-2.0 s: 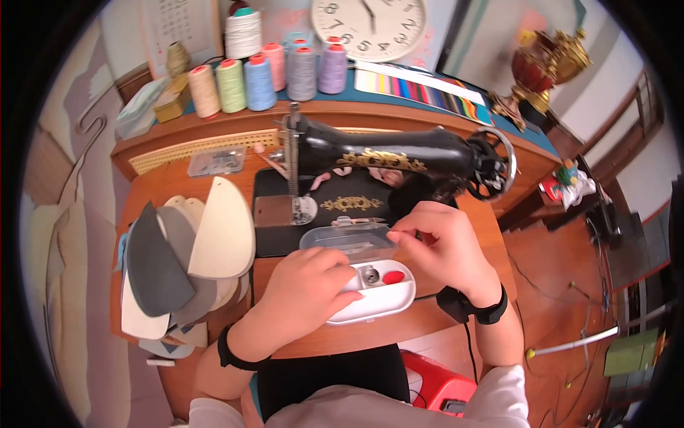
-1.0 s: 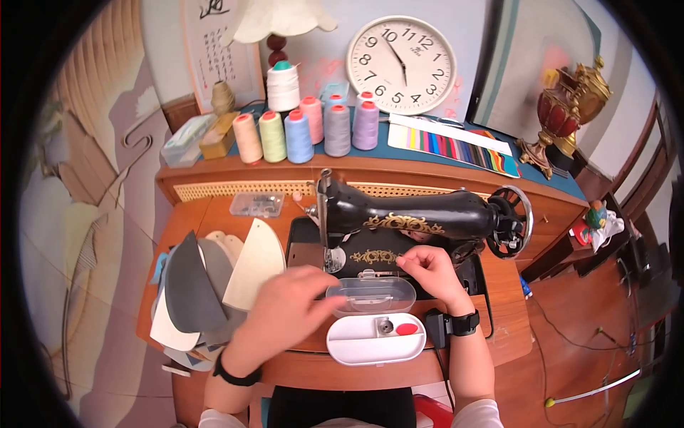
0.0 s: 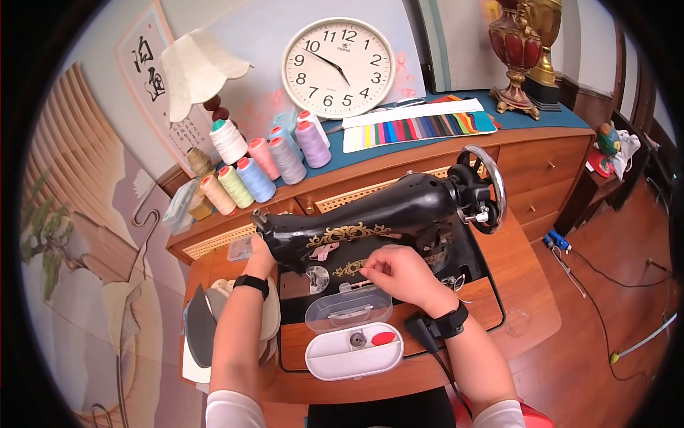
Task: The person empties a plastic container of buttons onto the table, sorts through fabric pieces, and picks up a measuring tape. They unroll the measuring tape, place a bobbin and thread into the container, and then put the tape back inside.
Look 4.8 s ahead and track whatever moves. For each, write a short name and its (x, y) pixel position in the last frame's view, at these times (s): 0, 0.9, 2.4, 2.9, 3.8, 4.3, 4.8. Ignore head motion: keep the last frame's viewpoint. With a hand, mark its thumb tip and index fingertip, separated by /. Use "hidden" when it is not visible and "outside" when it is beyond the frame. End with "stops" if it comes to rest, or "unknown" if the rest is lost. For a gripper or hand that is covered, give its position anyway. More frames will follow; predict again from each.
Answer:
pink and white measuring tape: (321, 251) (243, 274) (165, 368) (235, 354) (287, 312) (307, 307) (300, 297)
left hand: (276, 229)/(290, 222) (212, 275)/(212, 268) (95, 420)/(85, 402) (191, 352)/(181, 306) (202, 301)/(214, 294) (229, 275)/(235, 263) (201, 266)/(206, 253)
right hand: (365, 272)/(371, 272) (363, 278)/(366, 274) (228, 285)/(242, 285) (218, 341)/(220, 337) (325, 292)/(323, 273) (330, 282)/(321, 273) (357, 269)/(358, 266)

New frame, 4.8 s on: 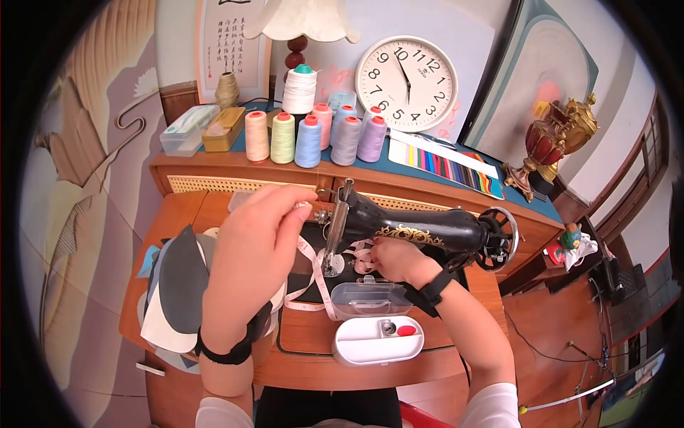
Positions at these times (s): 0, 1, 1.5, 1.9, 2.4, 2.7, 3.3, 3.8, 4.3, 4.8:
pink and white measuring tape: (321, 276) (303, 288) (284, 283) (288, 205) (353, 283) (358, 270) (404, 247) (404, 249) (414, 254) (422, 257)
left hand: (301, 211)/(308, 198) (276, 224)/(284, 212) (254, 221)/(268, 204) (250, 222)/(262, 206) (314, 232)/(322, 215) (349, 249)/(351, 220) (421, 259)/(412, 241) (417, 263)/(410, 246) (420, 272)/(417, 249) (427, 269)/(424, 249)
right hand: (376, 265)/(374, 263) (339, 288)/(326, 279) (300, 285)/(307, 279) (313, 207)/(336, 216) (429, 237)/(443, 248) (416, 272)/(424, 258) (391, 276)/(388, 246) (403, 272)/(404, 252) (405, 267)/(404, 232) (415, 272)/(410, 257)

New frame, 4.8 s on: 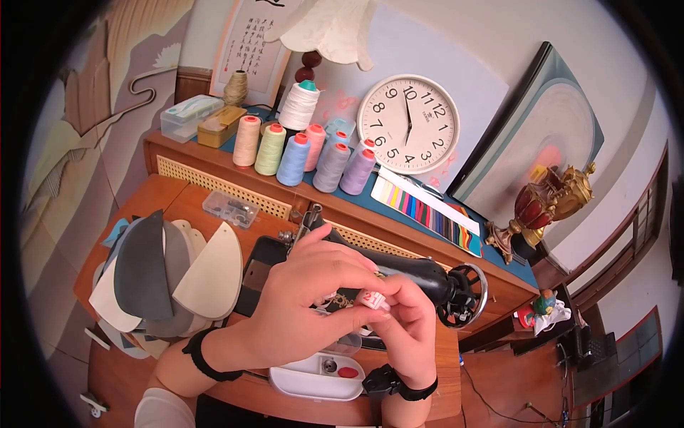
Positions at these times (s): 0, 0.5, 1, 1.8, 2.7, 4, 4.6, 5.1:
pink and white measuring tape: (372, 301) (364, 293) (364, 299) (360, 301) (368, 314) (370, 318) (376, 319) (379, 313)
left hand: (374, 314)/(373, 292) (365, 310)/(371, 279) (364, 323)/(371, 291) (366, 329)/(376, 295) (371, 323)/(381, 309) (366, 311)/(370, 298) (372, 321)/(379, 310) (371, 312)/(379, 302)
right hand: (361, 314)/(359, 297) (357, 304)/(369, 289) (357, 308)/(365, 281) (368, 306)/(377, 305) (392, 308)/(387, 310) (367, 307)/(371, 287) (380, 319)/(372, 304) (380, 313)/(378, 291)

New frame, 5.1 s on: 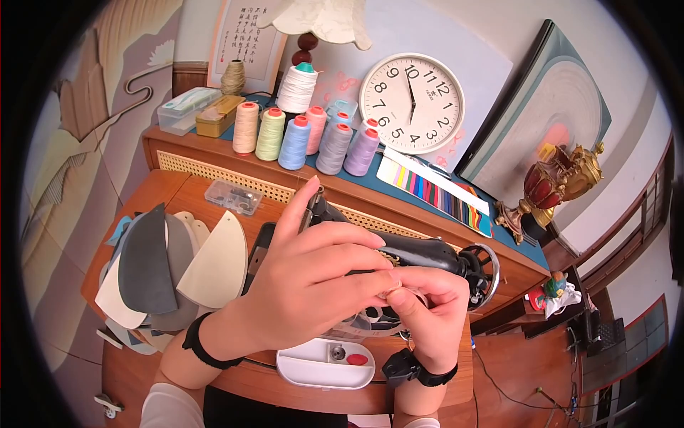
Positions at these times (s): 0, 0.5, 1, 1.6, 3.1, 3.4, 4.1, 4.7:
pink and white measuring tape: (385, 296) (384, 304) (385, 300) (385, 294) (393, 317) (389, 306) (387, 312) (384, 316)
left hand: (376, 296)/(384, 285) (374, 302)/(386, 293) (376, 298)/(388, 289) (373, 292)/(382, 285) (387, 326)/(397, 310) (371, 293)/(382, 289) (380, 311)/(390, 308) (373, 309)/(389, 307)
right hand: (386, 297)/(383, 272) (386, 309)/(381, 290) (392, 300)/(379, 285) (394, 290)/(394, 290) (400, 322)/(384, 298) (382, 303)/(387, 279) (393, 316)/(384, 297) (390, 314)/(383, 296)

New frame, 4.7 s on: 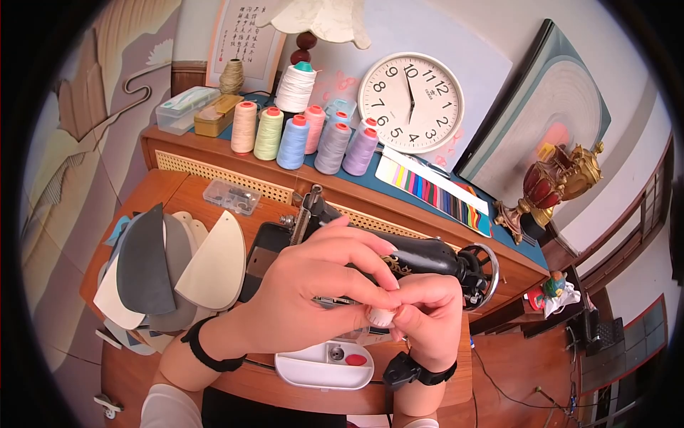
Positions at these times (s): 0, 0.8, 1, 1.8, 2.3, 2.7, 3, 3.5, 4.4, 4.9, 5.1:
pink and white measuring tape: (382, 317) (380, 309) (383, 316) (381, 308) (379, 299) (378, 289) (381, 292) (388, 310) (390, 320) (376, 316) (381, 318)
left hand: (371, 309)/(387, 307) (374, 305)/(382, 298) (385, 328)/(391, 311) (384, 319)/(389, 304) (375, 301)/(380, 288) (370, 287)/(375, 276) (375, 292)/(379, 285) (387, 319)/(397, 305) (372, 315)/(391, 307) (379, 307)/(390, 296) (374, 300)/(382, 293)
right hand: (388, 315)/(380, 296) (386, 308)/(379, 288) (388, 318)/(374, 297) (385, 311)/(375, 290) (387, 297)/(375, 278) (386, 287)/(384, 280) (389, 290)/(390, 295) (400, 310)/(372, 296) (389, 320)/(382, 303) (380, 302)/(380, 286) (373, 310)/(378, 288)

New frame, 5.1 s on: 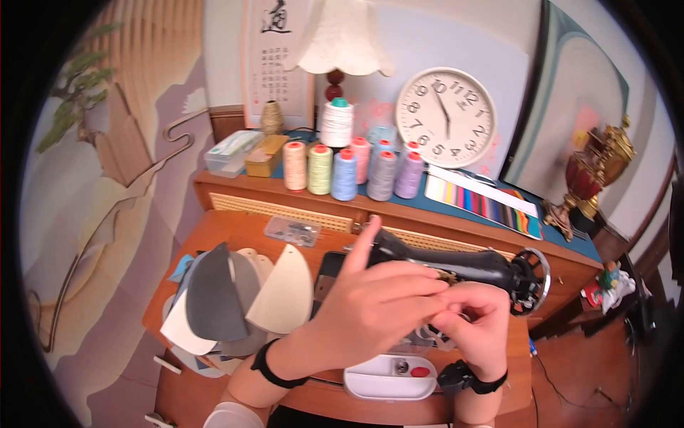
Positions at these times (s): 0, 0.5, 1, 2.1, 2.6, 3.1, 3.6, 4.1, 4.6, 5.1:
pink and white measuring tape: (434, 326) (437, 341) (434, 307) (428, 294) (414, 323) (413, 322) (428, 300) (422, 320) (420, 304) (426, 310)
left hand: (427, 311)/(433, 305) (441, 357)/(455, 330) (420, 305)/(431, 302) (412, 301)/(425, 302) (417, 321)/(424, 317) (421, 327)/(428, 317) (421, 304)/(430, 294) (424, 323)/(432, 313) (422, 307)/(431, 298) (431, 313)/(430, 302)
right hand: (427, 321)/(430, 301) (441, 343)/(431, 332) (429, 313)/(428, 295) (422, 311)/(419, 306) (424, 332)/(422, 320) (425, 326)/(419, 329) (429, 303)/(425, 293) (435, 318)/(423, 311) (427, 307)/(420, 304) (441, 305)/(436, 312)

